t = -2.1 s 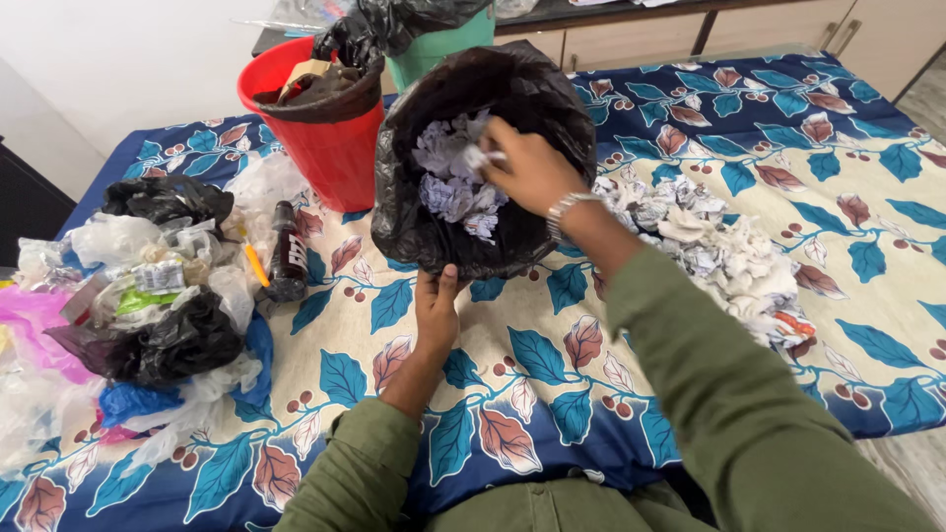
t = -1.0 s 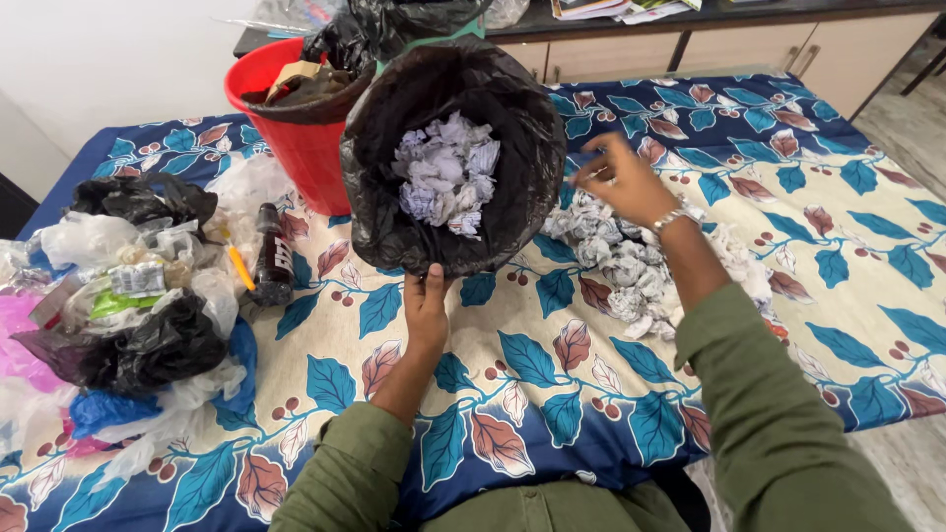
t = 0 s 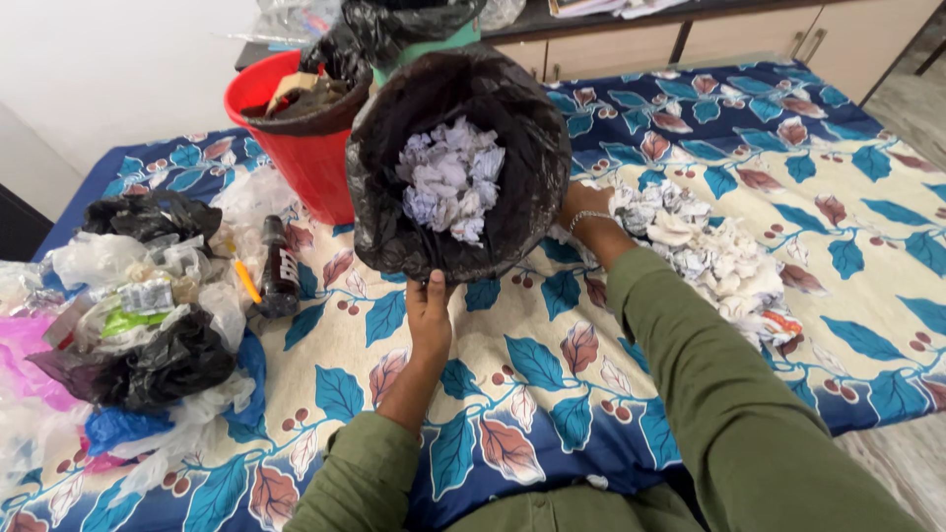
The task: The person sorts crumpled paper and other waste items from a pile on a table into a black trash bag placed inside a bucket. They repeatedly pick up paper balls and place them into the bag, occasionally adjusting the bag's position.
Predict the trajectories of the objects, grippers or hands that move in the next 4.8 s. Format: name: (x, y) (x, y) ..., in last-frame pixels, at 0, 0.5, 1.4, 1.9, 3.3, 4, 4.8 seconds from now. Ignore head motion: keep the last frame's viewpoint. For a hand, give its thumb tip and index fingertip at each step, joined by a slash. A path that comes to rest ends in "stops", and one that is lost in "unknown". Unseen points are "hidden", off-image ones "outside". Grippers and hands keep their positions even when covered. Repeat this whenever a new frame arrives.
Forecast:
crumpled white paper scrap: (594, 188) (590, 116) (429, 173) hidden hidden hidden hidden
crumpled white paper ball: hidden hidden hidden (562, 224) (549, 247) (507, 146) (430, 175)
right hand: (548, 205)/(564, 196) (602, 122)/(609, 111) (447, 196)/(430, 177) (578, 118)/(583, 117) (565, 245)/(544, 229) (528, 169)/(542, 141) (449, 193)/(453, 161)

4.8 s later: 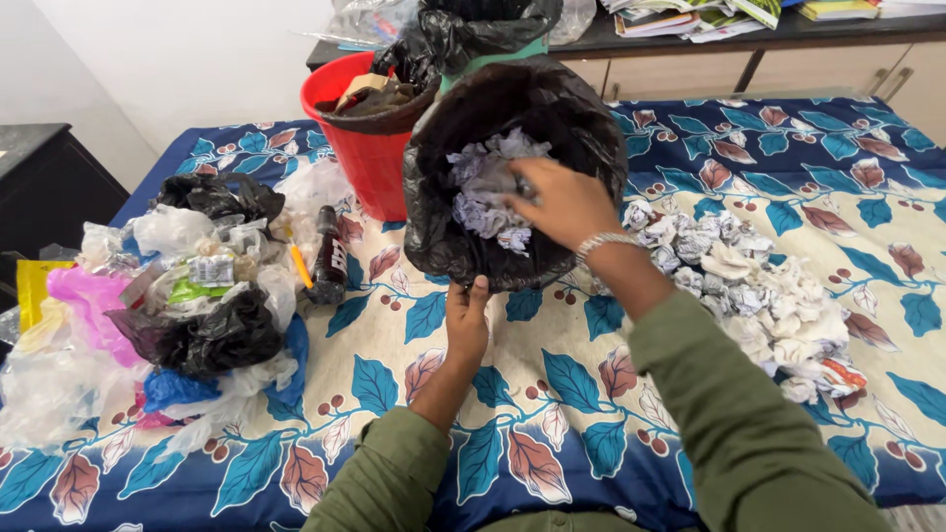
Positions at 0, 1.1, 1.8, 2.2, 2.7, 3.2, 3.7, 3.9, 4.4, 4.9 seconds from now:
crumpled white paper ball: (639, 217) (647, 244) (664, 217) (528, 174) (510, 192) hidden hidden hidden hidden hidden
crumpled white paper ball: hidden (645, 216) (645, 216) (645, 216) (645, 216) (645, 216) (626, 230) (622, 245) (615, 251) (681, 156)
right hand: (508, 201)/(516, 170) (660, 240)/(649, 231) (684, 226)/(681, 220) (529, 204)/(544, 169) (505, 210)/(509, 184) (635, 190)/(658, 165) (624, 245)/(616, 224) (623, 263)/(612, 232) (616, 273)/(605, 253) (687, 168)/(694, 132)

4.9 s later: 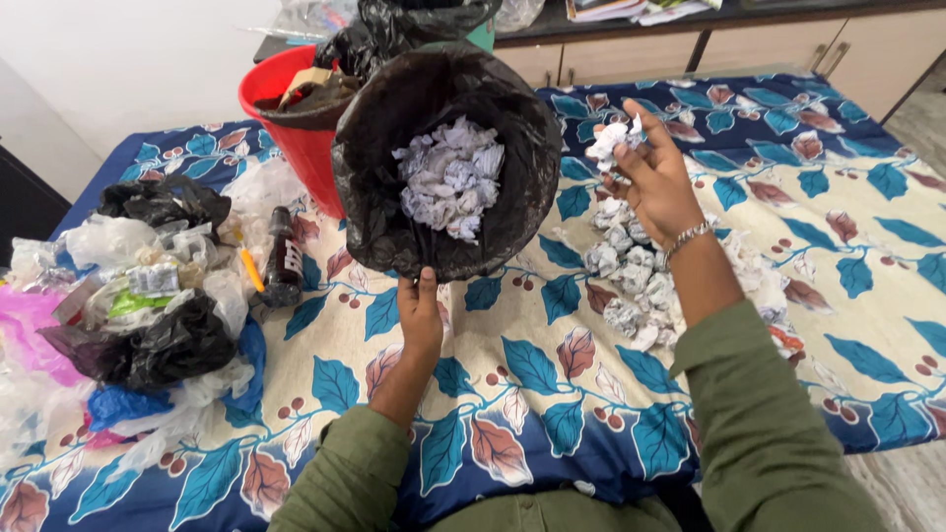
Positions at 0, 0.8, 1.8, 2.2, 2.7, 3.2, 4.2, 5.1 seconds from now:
bin lined with black trash bag: (446, 163) (455, 163) (455, 166) (459, 167) (468, 170) (477, 173) (454, 170) (465, 172)
crumpled white paper ball: (615, 142) (406, 148) hidden hidden hidden hidden hidden hidden
crumpled printed paper ball: (622, 316) hidden (622, 322) (599, 301) (501, 219) (484, 222) hidden hidden
crumpled orange and white paper: (785, 343) (785, 343) (785, 343) (785, 343) (785, 343) (785, 343) (773, 342) (692, 242)
left hand: (426, 273)/(431, 262) (432, 276)/(435, 267) (436, 277)/(438, 273) (437, 281)/(439, 271) (440, 284)/(441, 270) (448, 281)/(448, 268) (444, 284)/(443, 279) (443, 284)/(442, 269)
right hand: (620, 153)/(625, 118) (426, 182)/(389, 153) (627, 345)/(615, 312) (601, 324)/(610, 281) (502, 250)/(517, 210) (491, 238)/(490, 205) (760, 365)/(780, 328) (676, 263)/(711, 232)

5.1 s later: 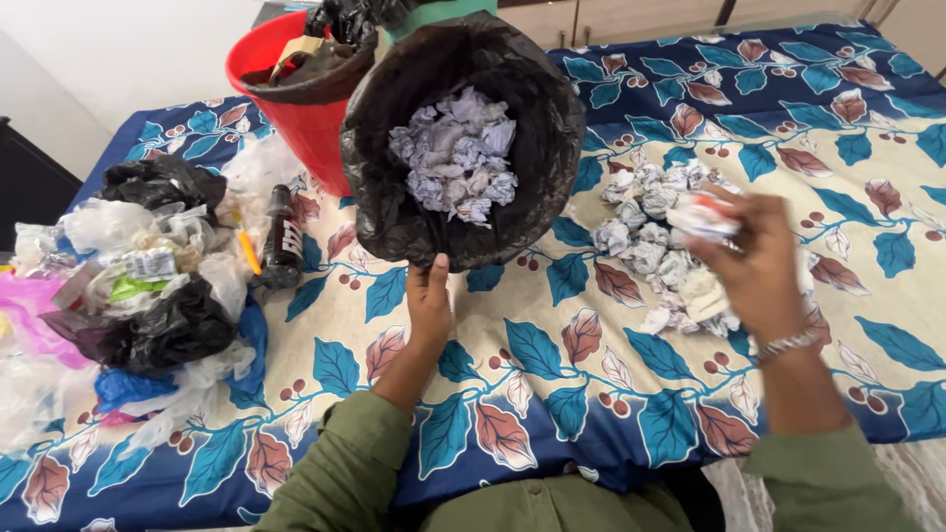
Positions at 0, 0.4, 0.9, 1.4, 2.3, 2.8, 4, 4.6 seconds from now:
crumpled orange and white paper: (705, 217) (440, 191) (437, 201) stops
crumpled white paper ball: (612, 236) (612, 236) (612, 236) (612, 236) (574, 212) (587, 183) (432, 151) hidden
right hand: (687, 240)/(727, 206) (460, 208)/(451, 187) (449, 211)/(449, 178) (593, 210)/(608, 190) (572, 222)/(575, 196) (573, 195)/(581, 171) (448, 184)/(432, 156) (606, 154)/(630, 130)

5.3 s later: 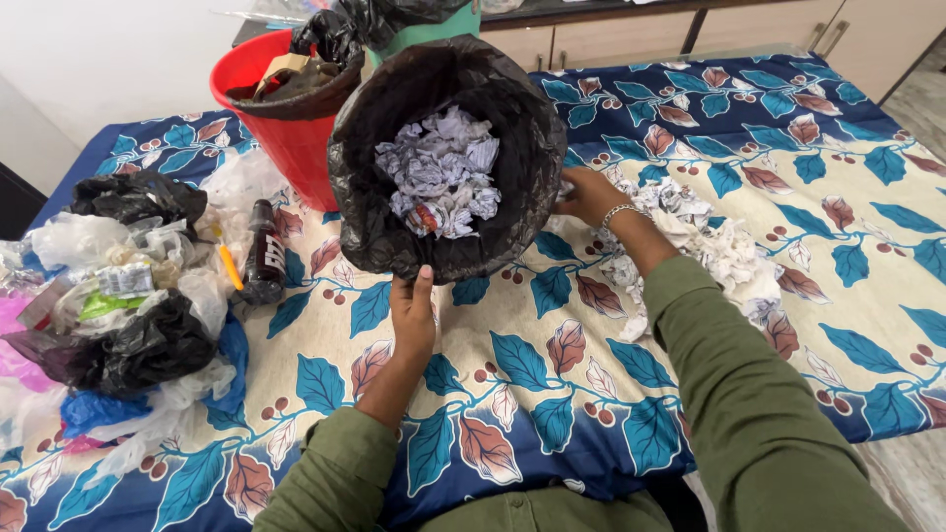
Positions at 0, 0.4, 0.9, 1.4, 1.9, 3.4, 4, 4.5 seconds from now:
crumpled white paper ball: (566, 191) (555, 208) (611, 119) (453, 135) (419, 125) hidden hidden hidden
crumpled cream tissue: (677, 231) (677, 231) (677, 231) (677, 231) (677, 231) hidden (672, 220) (675, 195)
right hand: (551, 207)/(547, 179) (549, 224)/(548, 205) (597, 136)/(617, 95) (452, 160)/(451, 118) (407, 141)/(431, 112) (628, 193)/(637, 163) (664, 226)/(683, 209) (680, 204)/(682, 196)

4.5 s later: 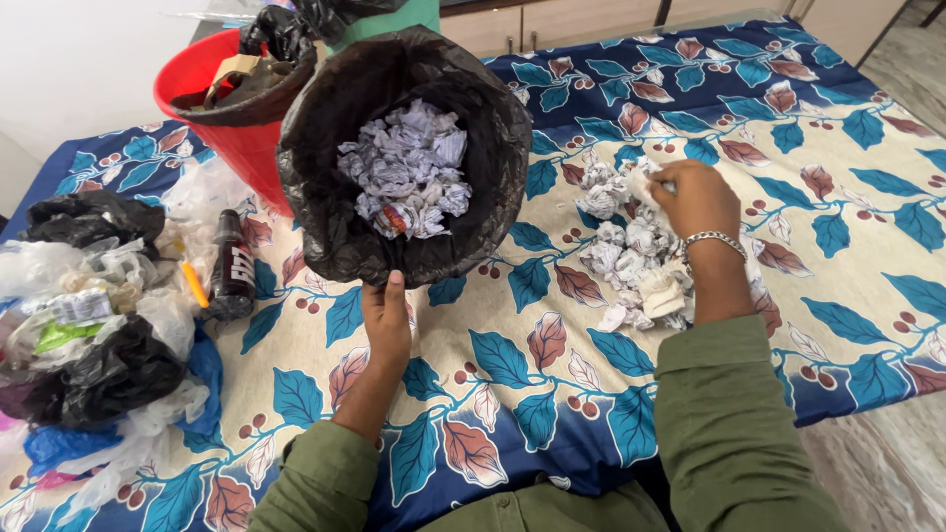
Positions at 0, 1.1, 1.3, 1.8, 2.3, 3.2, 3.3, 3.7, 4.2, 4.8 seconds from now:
crumpled cream tissue: (645, 183) (415, 146) (421, 152) (435, 164) (446, 175) (445, 171) (446, 171) (443, 174) (442, 173) hidden
crumpled white paper ball: hidden hidden hidden (595, 205) (595, 205) (585, 178) (574, 178) (522, 250) (527, 186) (392, 116)
crumpled white paper ball: hidden hidden hidden hidden (599, 260) (599, 260) (599, 260) (569, 309) (564, 317) hidden
right hand: (649, 192)/(651, 183) (428, 172)/(409, 141) (382, 164)/(377, 128) (351, 165)/(358, 139) (543, 128)/(547, 116) (577, 192)/(576, 166) (566, 191)/(568, 171) (525, 265)/(506, 244) (527, 206)/(543, 174) (409, 140)/(395, 108)

